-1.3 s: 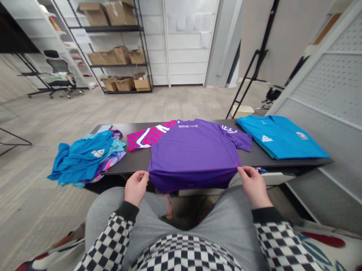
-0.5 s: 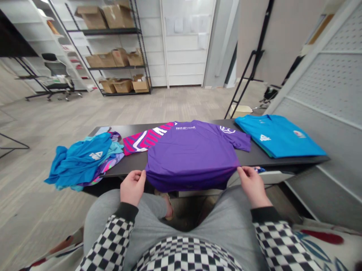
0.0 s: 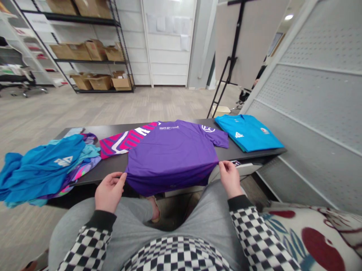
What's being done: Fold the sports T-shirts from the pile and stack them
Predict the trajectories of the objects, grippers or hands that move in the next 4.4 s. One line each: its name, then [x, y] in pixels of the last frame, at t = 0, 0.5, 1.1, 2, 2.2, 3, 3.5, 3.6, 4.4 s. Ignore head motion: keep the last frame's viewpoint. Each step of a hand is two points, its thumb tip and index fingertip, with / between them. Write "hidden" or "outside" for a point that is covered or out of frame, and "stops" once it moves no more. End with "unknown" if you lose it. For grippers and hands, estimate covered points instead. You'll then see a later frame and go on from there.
purple sports T-shirt with pink striped sleeve: [171, 154] [173, 154] [170, 154] [171, 154] [171, 153] [181, 155] stops
left hand: [127, 174]/[124, 175] [133, 176]/[133, 172] [115, 145]/[108, 147] [117, 136]/[112, 138] [122, 130]/[119, 129] [160, 120]/[161, 121] [148, 128]/[150, 129] [148, 127]/[149, 128] [154, 133]/[156, 133]
right hand: [219, 161]/[219, 164] [217, 164]/[212, 161] [193, 198]/[183, 193] [183, 205]/[174, 203] [183, 205]/[173, 203] [186, 205]/[176, 200] [185, 147]/[181, 145] [184, 146]/[182, 147] [162, 180]/[162, 183]

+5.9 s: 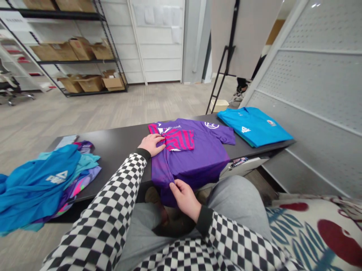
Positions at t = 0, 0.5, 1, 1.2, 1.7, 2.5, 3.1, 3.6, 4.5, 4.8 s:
left hand: [165, 145]/[165, 139] [165, 145]/[165, 138] [177, 148]/[177, 141] [186, 147]/[187, 145] [185, 140]/[185, 135] [154, 131]/[152, 128] [153, 126]/[153, 124] [177, 129]/[176, 130] [175, 126]/[172, 127] [183, 135]/[182, 130]
right hand: [170, 183]/[173, 191] [169, 182]/[170, 188] [168, 181]/[169, 184] [169, 180]/[169, 184] [175, 176]/[177, 183] [172, 186]/[171, 187] [179, 181]/[177, 188] [175, 183]/[170, 185] [175, 184]/[172, 190] [182, 179]/[180, 184]

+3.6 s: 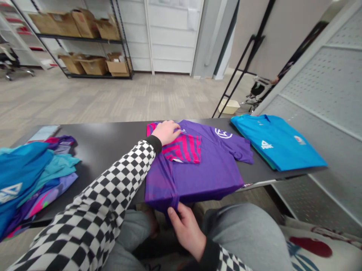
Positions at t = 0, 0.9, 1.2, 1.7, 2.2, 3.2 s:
left hand: [181, 133]/[179, 133] [178, 129]/[175, 129] [186, 141]/[187, 135] [186, 140]/[186, 132] [193, 146]/[194, 137] [195, 145]/[198, 135]
right hand: [169, 207]/[163, 207] [170, 208]/[164, 213] [180, 203]/[176, 208] [179, 205]/[179, 213] [170, 210]/[172, 215] [168, 214]/[171, 210]

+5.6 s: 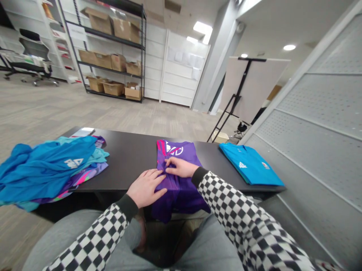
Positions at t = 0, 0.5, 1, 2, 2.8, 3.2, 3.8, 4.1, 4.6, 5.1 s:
purple sports T-shirt with pink striped sleeve: [181, 181] [183, 179] [183, 175] [181, 174] [181, 173] [180, 174] [179, 174] [179, 173] [177, 175] [177, 177]
left hand: [166, 189]/[167, 177] [164, 159]/[162, 160] [163, 154]/[163, 156] [171, 176]/[171, 166] [210, 198]/[208, 205] [210, 192]/[207, 196] [197, 204]/[195, 205] [201, 194]/[198, 203] [191, 199]/[186, 206] [194, 200]/[189, 207]
right hand: [167, 169]/[169, 165] [196, 149]/[193, 147] [191, 147]/[187, 145] [189, 142]/[189, 144] [183, 150]/[181, 146] stops

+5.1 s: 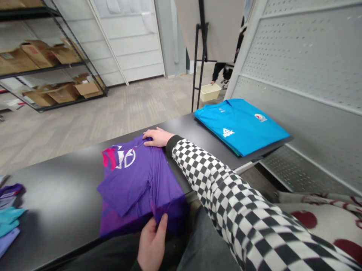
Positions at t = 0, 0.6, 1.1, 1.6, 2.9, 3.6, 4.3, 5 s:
purple sports T-shirt with pink striped sleeve: [141, 190] [140, 191] [139, 191] [138, 191] [144, 183] [151, 179] [150, 189] [139, 250]
left hand: [168, 213]/[169, 219] [156, 216]/[154, 231] [158, 221]/[153, 222] [154, 220]/[151, 229] unknown
right hand: [145, 146]/[142, 142] [145, 145]/[144, 141] [144, 144]/[143, 141] [143, 144]/[143, 141] [143, 140]/[142, 137] [186, 202]/[187, 199] unknown

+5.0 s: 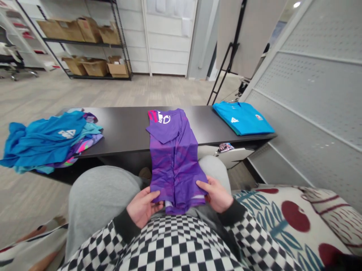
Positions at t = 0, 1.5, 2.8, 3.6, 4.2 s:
purple sports T-shirt with pink striped sleeve: [174, 157] [169, 124] [173, 160] [162, 136] [150, 125]
left hand: [162, 191]/[159, 188] [161, 144]/[166, 132] [148, 136]/[150, 140] [153, 110]/[151, 108] [149, 122]/[142, 122]
right hand: [195, 182]/[195, 179] [185, 128]/[182, 121] [199, 133]/[197, 138] [183, 109]/[185, 112] [192, 114]/[188, 114]

